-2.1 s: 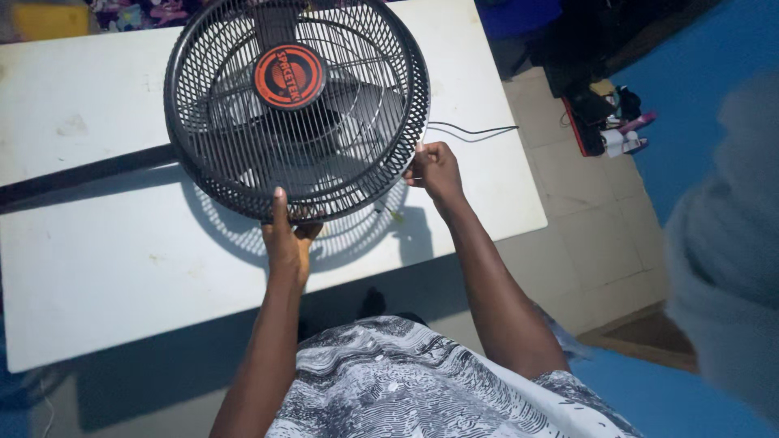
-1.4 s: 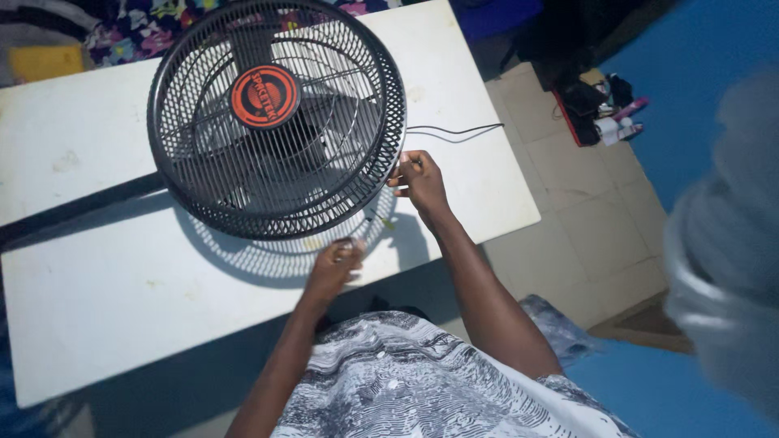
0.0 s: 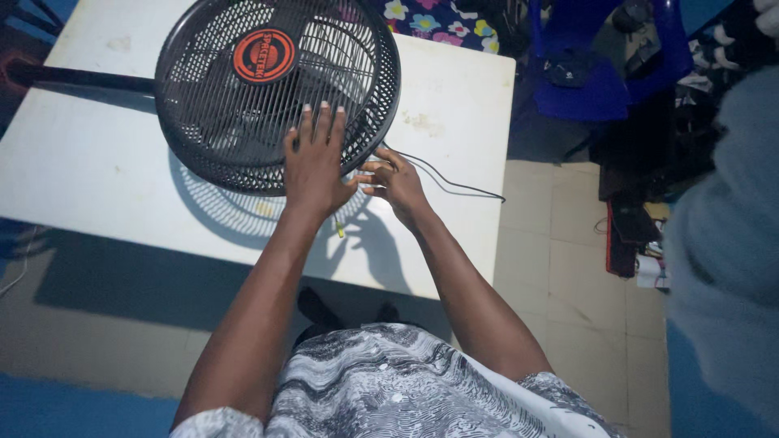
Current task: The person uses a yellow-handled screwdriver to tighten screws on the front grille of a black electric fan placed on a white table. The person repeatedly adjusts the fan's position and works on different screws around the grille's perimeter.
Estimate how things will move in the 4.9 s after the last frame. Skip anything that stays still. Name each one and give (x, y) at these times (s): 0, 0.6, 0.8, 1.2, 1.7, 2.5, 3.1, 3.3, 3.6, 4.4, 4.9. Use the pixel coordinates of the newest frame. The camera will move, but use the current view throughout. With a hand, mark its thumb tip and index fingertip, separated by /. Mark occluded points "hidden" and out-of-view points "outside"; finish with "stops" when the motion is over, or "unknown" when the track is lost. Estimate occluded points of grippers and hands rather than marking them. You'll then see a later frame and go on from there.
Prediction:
black electric fan: (275, 83) (266, 88) (268, 88) (264, 87) (265, 87) (278, 87) (271, 79) (273, 79) (270, 82) (304, 82) (310, 77)
left hand: (357, 180)/(338, 109) (356, 171)/(342, 103) (357, 175)/(344, 107) (354, 173)/(343, 107) (336, 185)/(315, 118) (269, 170)/(288, 186) (246, 159)/(258, 188) (217, 143)/(233, 166) (221, 144)/(229, 162) (214, 117)/(229, 125) (225, 104)/(240, 121)
right hand: (376, 169)/(376, 151) (371, 157)/(366, 159) (370, 155)/(367, 159) (367, 157)/(364, 158) (366, 157)/(369, 156) (348, 144)/(359, 177) (340, 134)/(376, 154) (327, 140)/(358, 161) (319, 142)/(343, 158) (357, 145)/(374, 163) (371, 137)/(372, 156)

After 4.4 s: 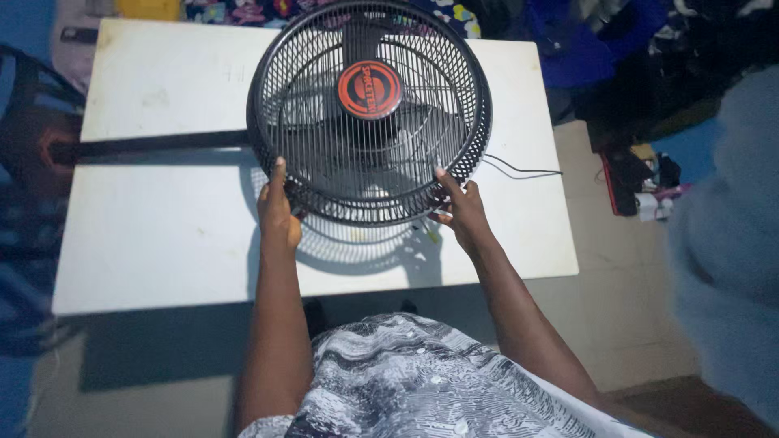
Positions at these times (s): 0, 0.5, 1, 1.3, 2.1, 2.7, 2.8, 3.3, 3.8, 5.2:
black electric fan: (369, 112) (370, 103) (372, 101) (370, 104) (345, 93) (340, 104) (337, 104) (316, 106) (316, 114) (347, 119)
left hand: (281, 164)/(290, 167) (287, 148)/(296, 158) (291, 139)/(298, 153) (296, 142)/(295, 153) (409, 158)/(387, 117) (408, 171)/(386, 132) (404, 172)/(383, 130) (393, 178)/(381, 130) (401, 181)/(398, 127) (414, 193)/(409, 144)
right hand: (439, 171)/(447, 182) (447, 159)/(442, 174) (445, 161)/(445, 180) (440, 164)/(441, 183) (430, 175)/(424, 187) (503, 167)/(496, 157) (535, 166)/(529, 153) (618, 177)/(607, 150) (563, 164)/(547, 142) (384, 224)/(383, 224)

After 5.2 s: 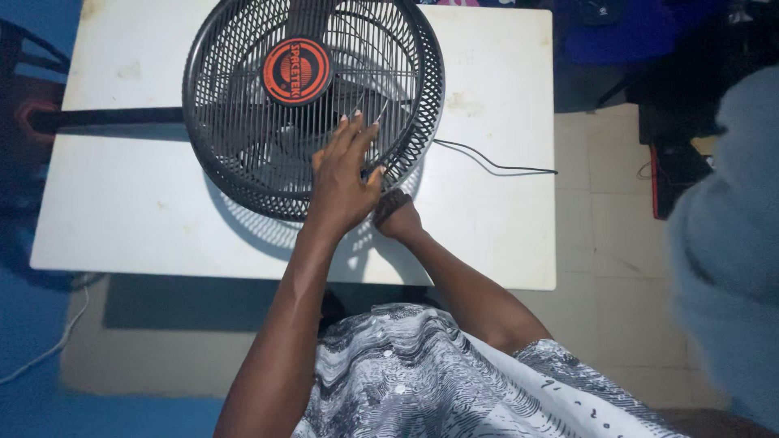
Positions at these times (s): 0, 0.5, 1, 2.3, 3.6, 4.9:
black electric fan: (310, 97) (340, 88) (328, 90) (244, 111) (240, 114) (254, 117)
left hand: (379, 173)/(375, 124) (379, 173)/(378, 128) (384, 168)/(386, 127) (365, 186)/(353, 108) (370, 179)/(354, 109) (379, 172)/(361, 121)
right hand: (379, 210)/(379, 209) (393, 206)/(392, 201) (406, 199)/(404, 198) (392, 141)/(392, 143) (396, 143)/(396, 147) (390, 148)/(393, 151)

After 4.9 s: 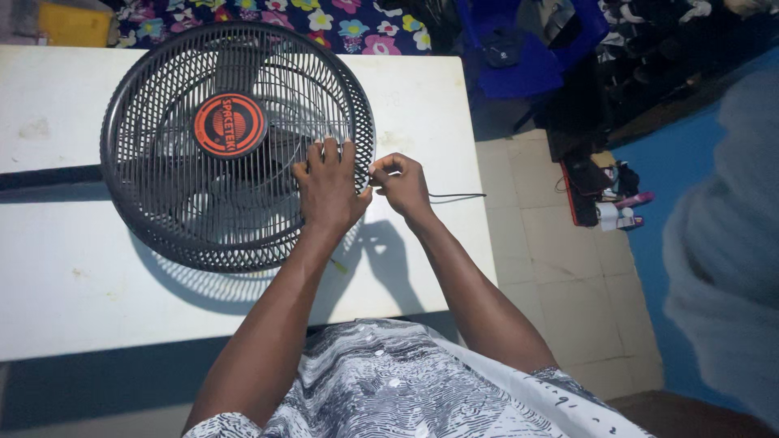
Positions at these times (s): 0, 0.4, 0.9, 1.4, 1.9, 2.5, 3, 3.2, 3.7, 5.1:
yellow-handled screwdriver: (340, 265) (340, 265) (340, 265) (340, 265) (340, 265) (340, 265) (340, 265) (340, 265) (353, 263) (392, 153)
left hand: (366, 192)/(346, 144) (367, 190)/(345, 140) (364, 188)/(342, 139) (367, 187)/(345, 138) (368, 188)/(347, 138) (371, 181)/(347, 136) (374, 186)/(351, 136) (376, 188)/(357, 134) (355, 192)/(347, 157) (372, 212)/(372, 208)
right hand: (371, 169)/(373, 171) (370, 167)/(372, 168) (372, 167)/(372, 168) (372, 168)/(374, 170) (373, 170)/(375, 172) (382, 162)/(381, 173) (386, 187)/(385, 188) (372, 221)/(371, 223) (354, 267)/(359, 259) (408, 159)/(410, 154)

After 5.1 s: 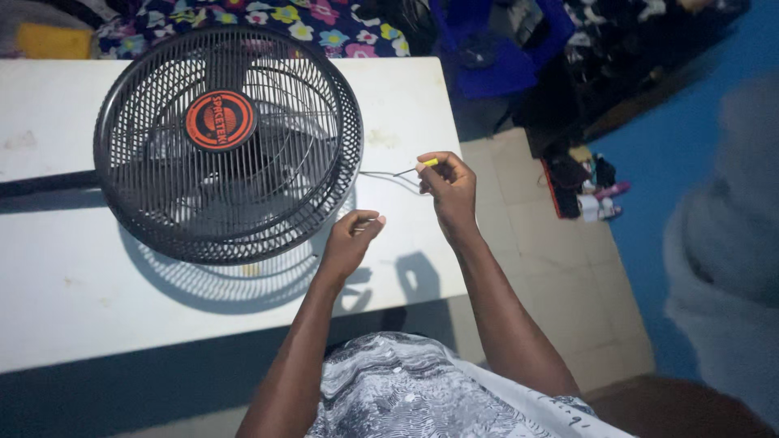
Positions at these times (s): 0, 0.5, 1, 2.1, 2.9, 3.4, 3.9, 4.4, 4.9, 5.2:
black electric fan: (228, 142) (192, 166) (179, 162) (174, 155) stops
yellow-handled screwdriver: (421, 165) (375, 176) (337, 164) (329, 153) (329, 153) (328, 154) (319, 155) (313, 156) (311, 158) (307, 161)
left hand: (381, 221)/(378, 216) (332, 220)/(347, 213) (324, 208)/(342, 195) (324, 199)/(342, 187) (324, 197)/(342, 186) (324, 198)/(342, 186) (323, 197)/(342, 185) (325, 198)/(344, 188) stops
right hand: (419, 167)/(420, 162) (377, 173)/(373, 167) (349, 164)/(347, 160) (346, 156)/(346, 153) (346, 155)/(344, 152) (345, 158)/(344, 153) (341, 159)/(338, 154) (334, 164)/(332, 157) stops

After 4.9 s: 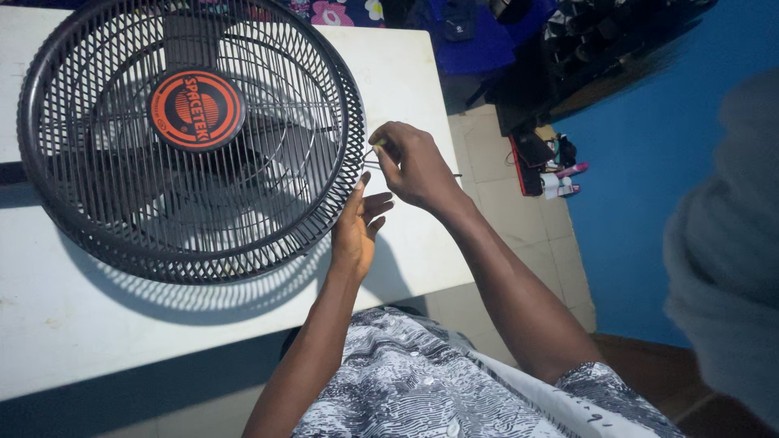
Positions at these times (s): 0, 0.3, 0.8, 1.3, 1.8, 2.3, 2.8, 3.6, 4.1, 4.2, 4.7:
right hand: (376, 151)/(376, 144) (384, 149)/(376, 139) (381, 154)/(375, 145) (361, 144)/(385, 150) (371, 145)/(375, 145) (382, 153)/(379, 141) (382, 152)/(381, 144) (380, 151)/(383, 144) (380, 149)/(382, 143) (380, 150)/(381, 142) (388, 159)/(381, 145)

